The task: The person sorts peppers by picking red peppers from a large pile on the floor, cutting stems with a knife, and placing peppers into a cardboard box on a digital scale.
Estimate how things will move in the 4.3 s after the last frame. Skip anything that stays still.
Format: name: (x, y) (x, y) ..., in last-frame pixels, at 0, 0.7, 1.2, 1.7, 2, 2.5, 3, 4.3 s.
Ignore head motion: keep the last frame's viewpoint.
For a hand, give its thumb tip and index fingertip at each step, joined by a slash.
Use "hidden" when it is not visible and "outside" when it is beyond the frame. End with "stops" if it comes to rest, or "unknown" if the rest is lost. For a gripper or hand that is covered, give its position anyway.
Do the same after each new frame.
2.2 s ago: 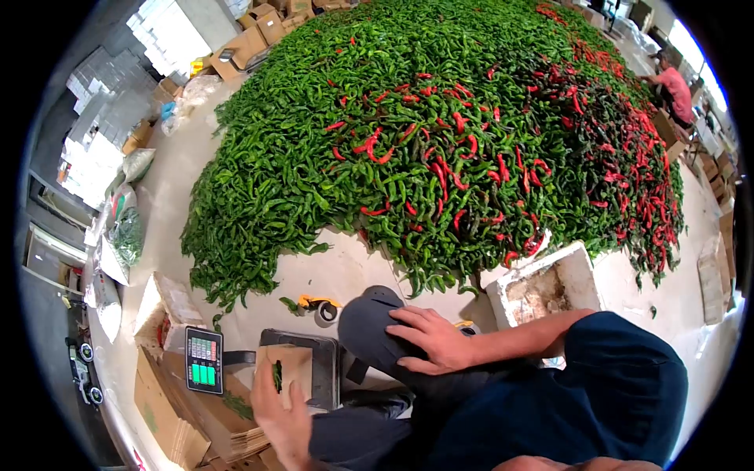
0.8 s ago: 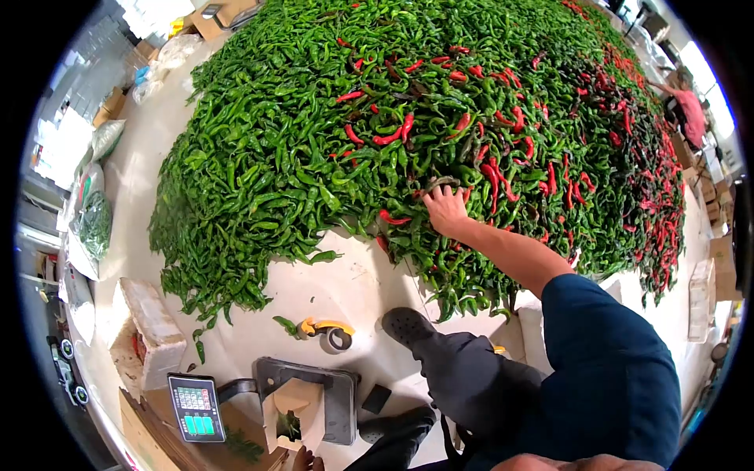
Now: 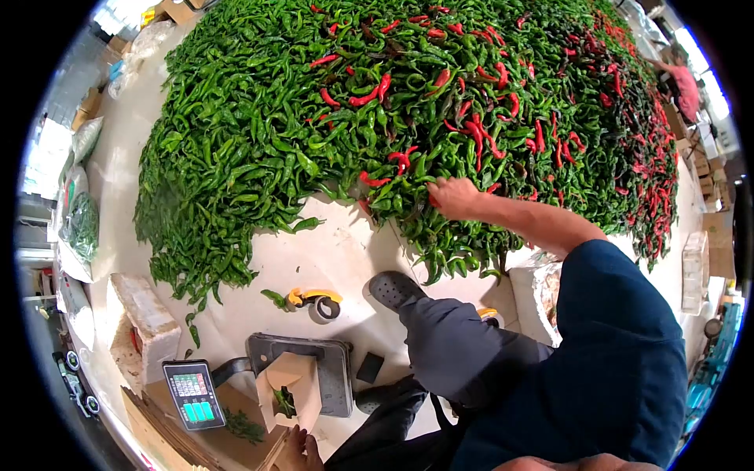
left hand: (309, 437)/(295, 427) (310, 433)/(294, 421) (310, 446)/(298, 433) (311, 450)/(298, 436) (311, 453)/(297, 439) (312, 454)/(297, 439) (315, 448)/(300, 434) (316, 447)/(300, 433)
right hand: (443, 208)/(437, 189) (436, 244)/(435, 212) (429, 253)/(426, 219) (428, 247)/(423, 234) (429, 233)/(427, 226) (426, 221)/(436, 213) (420, 253)/(415, 246) (444, 217)/(449, 211)

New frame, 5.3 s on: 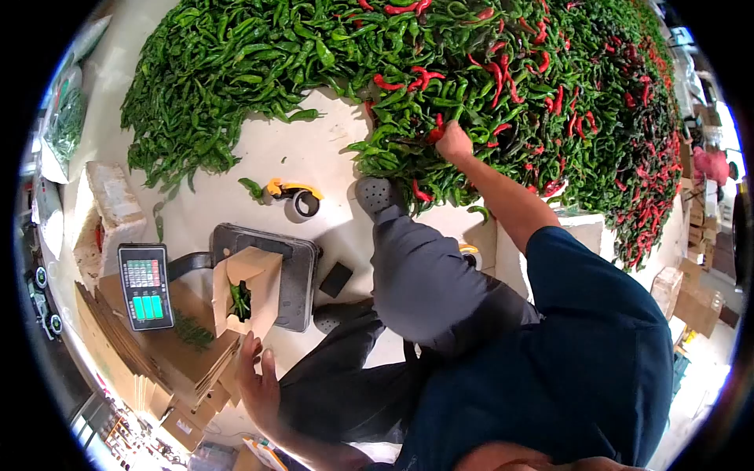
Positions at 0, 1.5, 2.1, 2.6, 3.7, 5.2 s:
bunch of red peppers: (437, 131) (443, 112) (415, 191) (452, 170) (199, 221) (199, 341)
left hand: (264, 353)/(251, 336) (267, 353)/(250, 331) (269, 353)/(255, 333) (271, 358)/(253, 336) (284, 385)/(260, 371) (277, 368)/(242, 376)
right hand: (440, 138)/(449, 132) (442, 126)/(443, 119) (420, 198)/(426, 191) (443, 169)/(438, 165) (189, 219)/(184, 214) (213, 355)/(176, 333)

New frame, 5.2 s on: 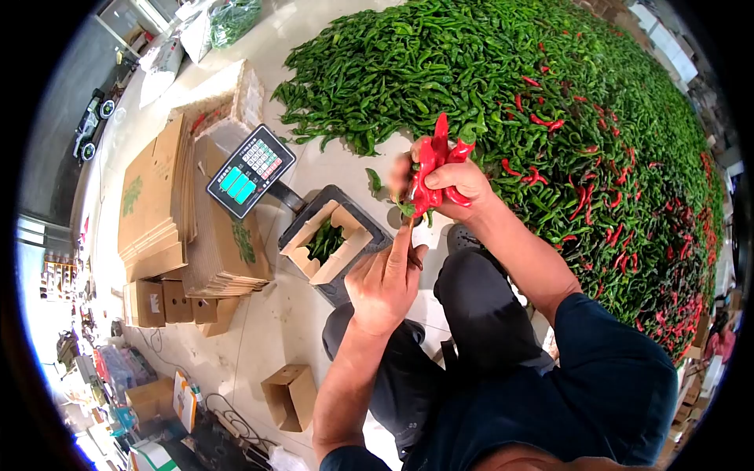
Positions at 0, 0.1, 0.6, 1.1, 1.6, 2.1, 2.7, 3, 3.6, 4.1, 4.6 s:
bunch of red peppers: (434, 168) (434, 169) (430, 167) (428, 154) (464, 216) (186, 49) hidden hidden hidden hidden hidden
left hand: (417, 248)/(404, 226) (417, 249)/(406, 226) (406, 249)/(397, 226) (411, 254)/(406, 248) (397, 281)/(392, 275) (402, 273)/(396, 264) (411, 282)/(406, 268) (418, 281)/(411, 265) (397, 277)/(390, 258) (407, 269)/(396, 250) (401, 269)/(390, 249)
right hand: (433, 182)/(414, 157) (433, 183)/(411, 157) (419, 183)/(400, 157) (411, 170)/(402, 147) (455, 212)/(459, 211) (264, 49)/(272, 59) (508, 318)/(510, 318) (503, 301)/(505, 302) (534, 185)/(532, 171) (546, 193)/(546, 187) (535, 186)/(543, 187)

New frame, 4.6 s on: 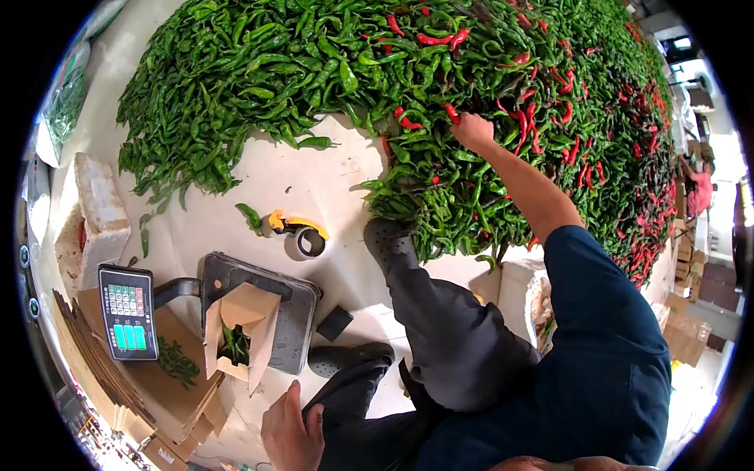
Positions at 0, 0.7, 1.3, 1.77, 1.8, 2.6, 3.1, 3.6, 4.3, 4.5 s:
small bunch of red peppers: (452, 114) (400, 106) (413, 119) (392, 137) (382, 140) (393, 172) (419, 279) (408, 281) (412, 271) (399, 250)
left hand: (317, 407)/(293, 385) (316, 408)/(290, 384) (309, 413)/(288, 390) (312, 412)/(290, 389) (313, 412)/(292, 389) (319, 423)/(294, 401) (331, 424)/(307, 403) (321, 425)/(296, 404) (330, 444)/(304, 425) (334, 451)/(309, 435)
right hand: (454, 131)/(465, 126) (407, 107)/(408, 97) (426, 134)/(429, 116) (395, 142)/(395, 132) (384, 145)/(386, 137) (395, 184)/(397, 154) (428, 302)/(413, 265) (410, 292)/(401, 269) (416, 285)/(414, 276) (392, 252)/(398, 252)

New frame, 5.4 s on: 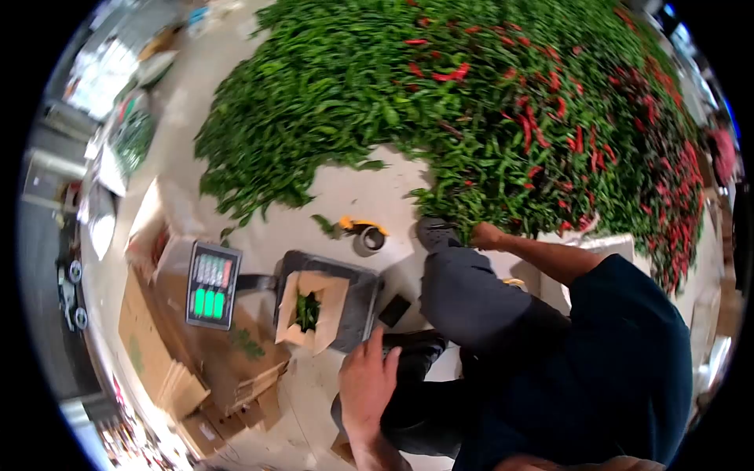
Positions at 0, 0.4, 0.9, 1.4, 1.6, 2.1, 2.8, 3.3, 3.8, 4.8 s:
small green pepper: hidden hidden (462, 117) (584, 226) (607, 296) hidden hidden hidden hidden hidden
handful of red peppers: hidden hidden hidden hidden hidden (525, 121) (517, 154) (528, 126) (519, 129) (529, 154)
left hand: (397, 353)/(380, 332) (382, 344)/(368, 326) (375, 311)/(358, 299) (385, 318)/(373, 300) (380, 323)/(367, 307) unknown
right hand: (471, 243)/(475, 245) (488, 192)/(494, 191) (462, 109)/(469, 116) (582, 231)/(581, 228) (608, 293)/(606, 285) (518, 128)/(528, 134) (525, 153)/(526, 152) (532, 145)/(539, 144) (526, 129)/(527, 129) (522, 149)/(527, 156)

